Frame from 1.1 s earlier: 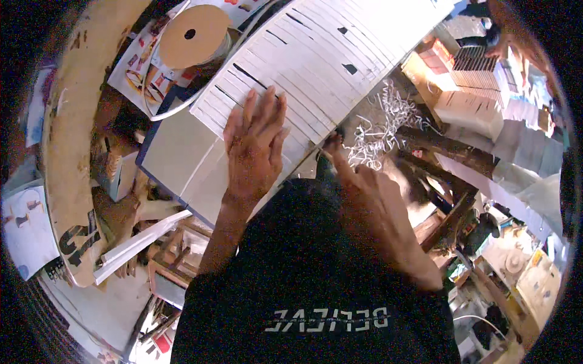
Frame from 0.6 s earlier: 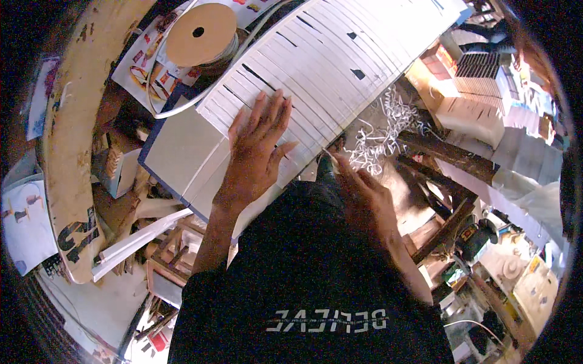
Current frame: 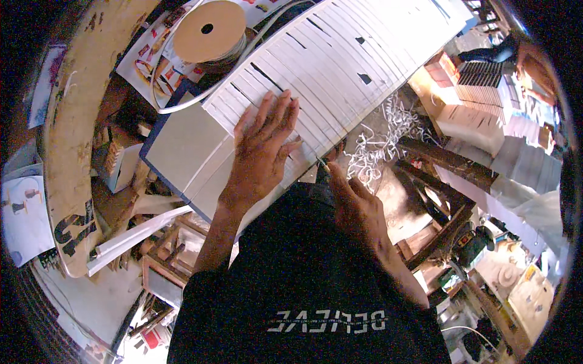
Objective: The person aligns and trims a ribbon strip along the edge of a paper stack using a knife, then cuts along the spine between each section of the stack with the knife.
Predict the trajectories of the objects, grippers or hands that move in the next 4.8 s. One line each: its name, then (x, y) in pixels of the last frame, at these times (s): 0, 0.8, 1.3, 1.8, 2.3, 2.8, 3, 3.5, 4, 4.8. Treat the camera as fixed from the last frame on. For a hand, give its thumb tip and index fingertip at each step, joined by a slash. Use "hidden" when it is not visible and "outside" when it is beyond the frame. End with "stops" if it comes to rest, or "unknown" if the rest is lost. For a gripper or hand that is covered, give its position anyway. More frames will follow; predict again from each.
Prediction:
small thin-bladed knife: (324, 165) (359, 188) (323, 168) (320, 172) (329, 180) (324, 175) (317, 177) (324, 190) (342, 193) (311, 190)
right hand: (342, 197)/(332, 164) (370, 215)/(367, 198) (341, 200)/(331, 170) (344, 208)/(331, 176) (344, 213)/(340, 182) (339, 208)/(330, 176) (335, 205)/(323, 179) (342, 222)/(331, 189) (350, 226)/(344, 199) (327, 216)/(317, 189)

